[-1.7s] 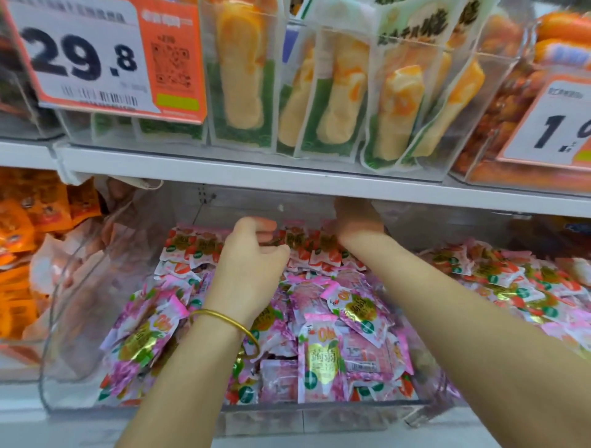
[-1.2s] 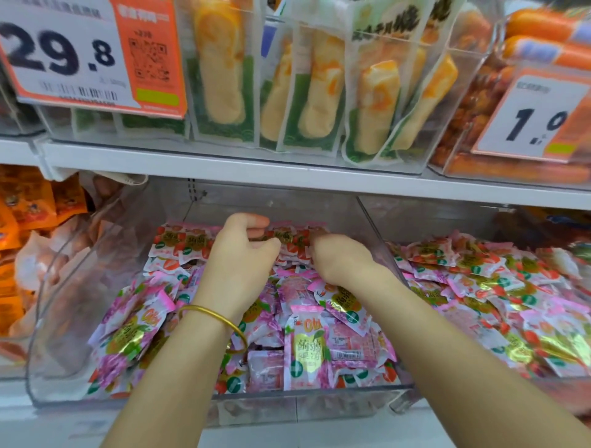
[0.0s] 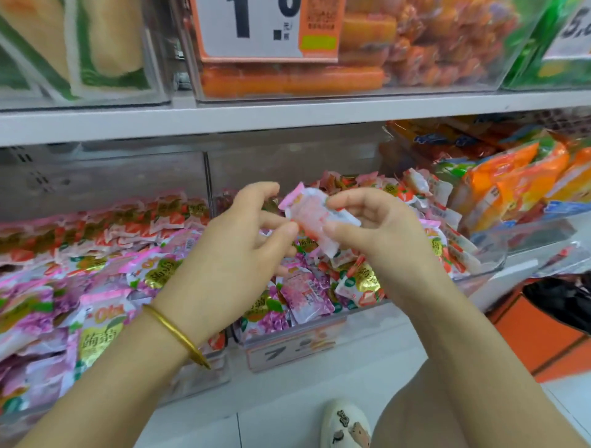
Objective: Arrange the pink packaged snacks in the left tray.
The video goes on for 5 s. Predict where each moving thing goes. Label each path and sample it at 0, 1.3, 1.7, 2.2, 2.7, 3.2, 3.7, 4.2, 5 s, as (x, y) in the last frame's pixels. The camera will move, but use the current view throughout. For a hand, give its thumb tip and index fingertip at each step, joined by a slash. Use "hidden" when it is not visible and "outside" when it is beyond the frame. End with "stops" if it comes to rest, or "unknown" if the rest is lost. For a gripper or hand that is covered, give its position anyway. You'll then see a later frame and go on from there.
pink and red jelly pouch: (316, 218) (280, 236) (226, 215) outside (22, 234) (6, 240) (6, 240) hidden hidden
pink and red jelly pouch: hidden (338, 198) (267, 198) (24, 237) (58, 218) (79, 227) (72, 234) hidden hidden
left hand: (298, 218)/(288, 174) (299, 217)/(300, 197) (258, 198)/(273, 174) outside/(20, 220) outside outside outside (6, 220)/outside (285, 208)/(298, 196)
right hand: (320, 223)/(325, 206) (369, 191)/(353, 189) (286, 217)/(285, 183) outside (47, 220)/(58, 218) (70, 205)/(82, 199) (50, 252)/(54, 220) (89, 227)/(73, 205) (329, 222)/(335, 196)

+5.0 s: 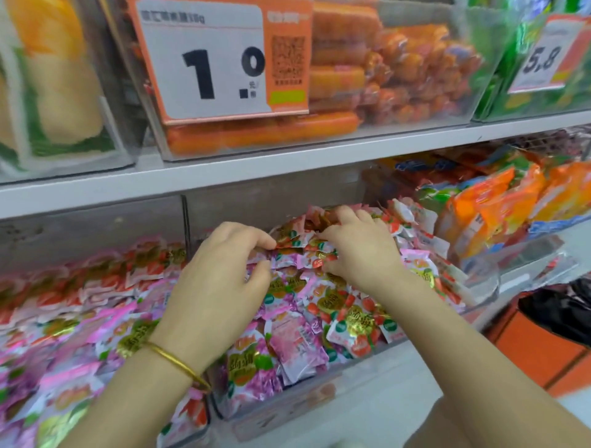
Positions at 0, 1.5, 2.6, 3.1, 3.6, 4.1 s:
bunch of pink and red jelly pouches: hidden (222, 236) outside (3, 282) (42, 269) (53, 261)
left hand: (267, 256)/(280, 241) (228, 237)/(242, 233) outside outside outside outside/(21, 286)
right hand: (316, 259)/(321, 230) (311, 259)/(312, 254) outside outside (22, 257)/(30, 262) (40, 250)/(59, 253)

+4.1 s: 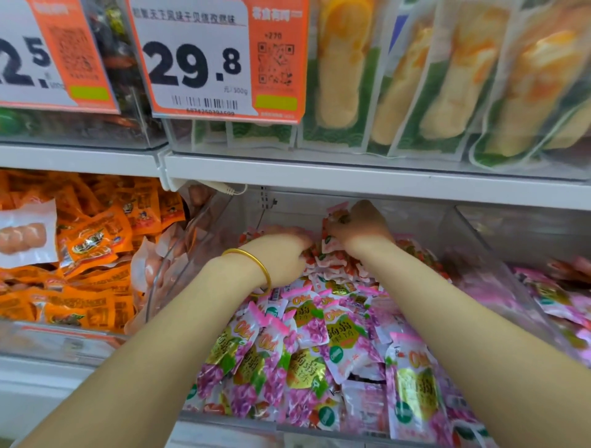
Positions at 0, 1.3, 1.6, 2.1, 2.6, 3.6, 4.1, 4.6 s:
bunch of pink and red jelly pouches: hidden hidden outside outside outside (574, 326) (577, 325) outside
left hand: (304, 254)/(312, 244) outside outside outside outside/(565, 310) (584, 323)/(528, 274) (584, 325)/(548, 294) outside
right hand: (331, 221)/(342, 228) outside outside outside outside outside outside outside

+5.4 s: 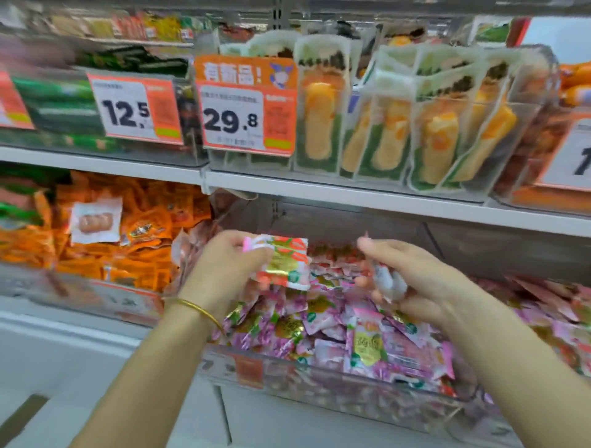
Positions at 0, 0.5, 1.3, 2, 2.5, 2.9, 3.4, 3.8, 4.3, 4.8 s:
bunch of pink and red jelly pouches: (281, 260) (255, 267) (268, 277) (324, 241) (330, 250) (292, 243) (292, 243) hidden hidden hidden
pink and red jelly pouch: (386, 277) (279, 234) (259, 233) hidden hidden hidden hidden hidden hidden hidden
bunch of pink grape jelly pouches: hidden hidden hidden (295, 293) (295, 293) (295, 293) (294, 295) (312, 261) (266, 244) (270, 247)
left hand: (270, 252)/(271, 257) (247, 243)/(242, 243) (261, 253)/(261, 249) (270, 234)/(270, 223) (261, 237)/(265, 227) (241, 239)/(252, 226) (275, 261)/(281, 250) (314, 256)/(304, 246) (282, 248)/(267, 245) (285, 250)/(273, 246)
right hand: (357, 218)/(358, 253) (280, 224)/(288, 223) (271, 226)/(269, 238) (311, 235)/(328, 239) (336, 234)/(331, 230) (302, 252)/(305, 257) (286, 296)/(302, 282) (307, 254)/(318, 243) (291, 309)/(305, 263) (299, 298)/(306, 247)

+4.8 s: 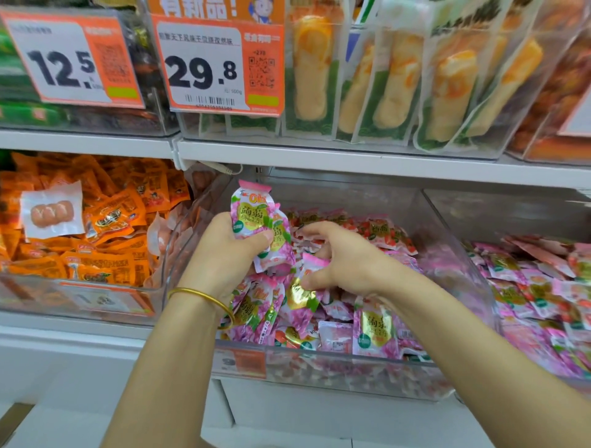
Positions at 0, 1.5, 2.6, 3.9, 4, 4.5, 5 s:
bunch of pink grape jelly pouches: (261, 226) (512, 234) (579, 281) (546, 349) (514, 344) stops
pink grape jelly pouch: hidden hidden (424, 284) (424, 284) (424, 284) (405, 281) (433, 252)
pink grape jelly pouch: (375, 329) (375, 329) (375, 329) (375, 329) (375, 329) (375, 329) (381, 318)
left hand: (280, 228)/(264, 225) (528, 242)/(532, 231) outside/(563, 262) (522, 339)/(542, 358) (519, 317)/(565, 329) (367, 280)/(368, 262) (376, 283)/(373, 279)
right hand: (298, 279)/(300, 223) (541, 307)/(526, 304) (581, 260)/(551, 259) (535, 340)/(527, 324) (529, 314)/(521, 299) (391, 273)/(404, 261) (405, 247)/(456, 243)

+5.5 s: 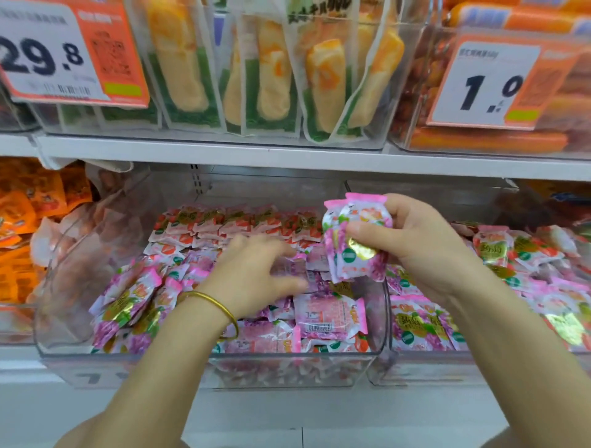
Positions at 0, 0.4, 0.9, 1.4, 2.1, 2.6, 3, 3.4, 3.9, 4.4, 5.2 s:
pink grape jelly pouch: (344, 240) (432, 237) (419, 267) (413, 271) (411, 273) stops
pink grape jelly pouch: (364, 236) (447, 238) (431, 264) hidden hidden (453, 281) stops
pink grape jelly pouch: (291, 271) (298, 238) (388, 217) (402, 216) (442, 219) (407, 231) (416, 231) (409, 226) (427, 227) stops
left hand: (306, 281)/(296, 250) (280, 230)/(278, 235) (333, 221)/(335, 205) (354, 226)/(356, 209) (404, 236)/(411, 216) (394, 232)/(404, 218) (393, 232)/(406, 219) (393, 233)/(406, 221) (394, 233)/(407, 224) stops
right hand: (344, 231)/(349, 227) (428, 220)/(442, 209) (415, 250)/(438, 250) (416, 270)/(407, 250) (410, 229)/(397, 230) (401, 229)/(412, 220) (399, 252)/(398, 239) (396, 239)/(401, 242) (429, 225)/(423, 221) (428, 227)/(434, 223) (490, 269)/(450, 248)

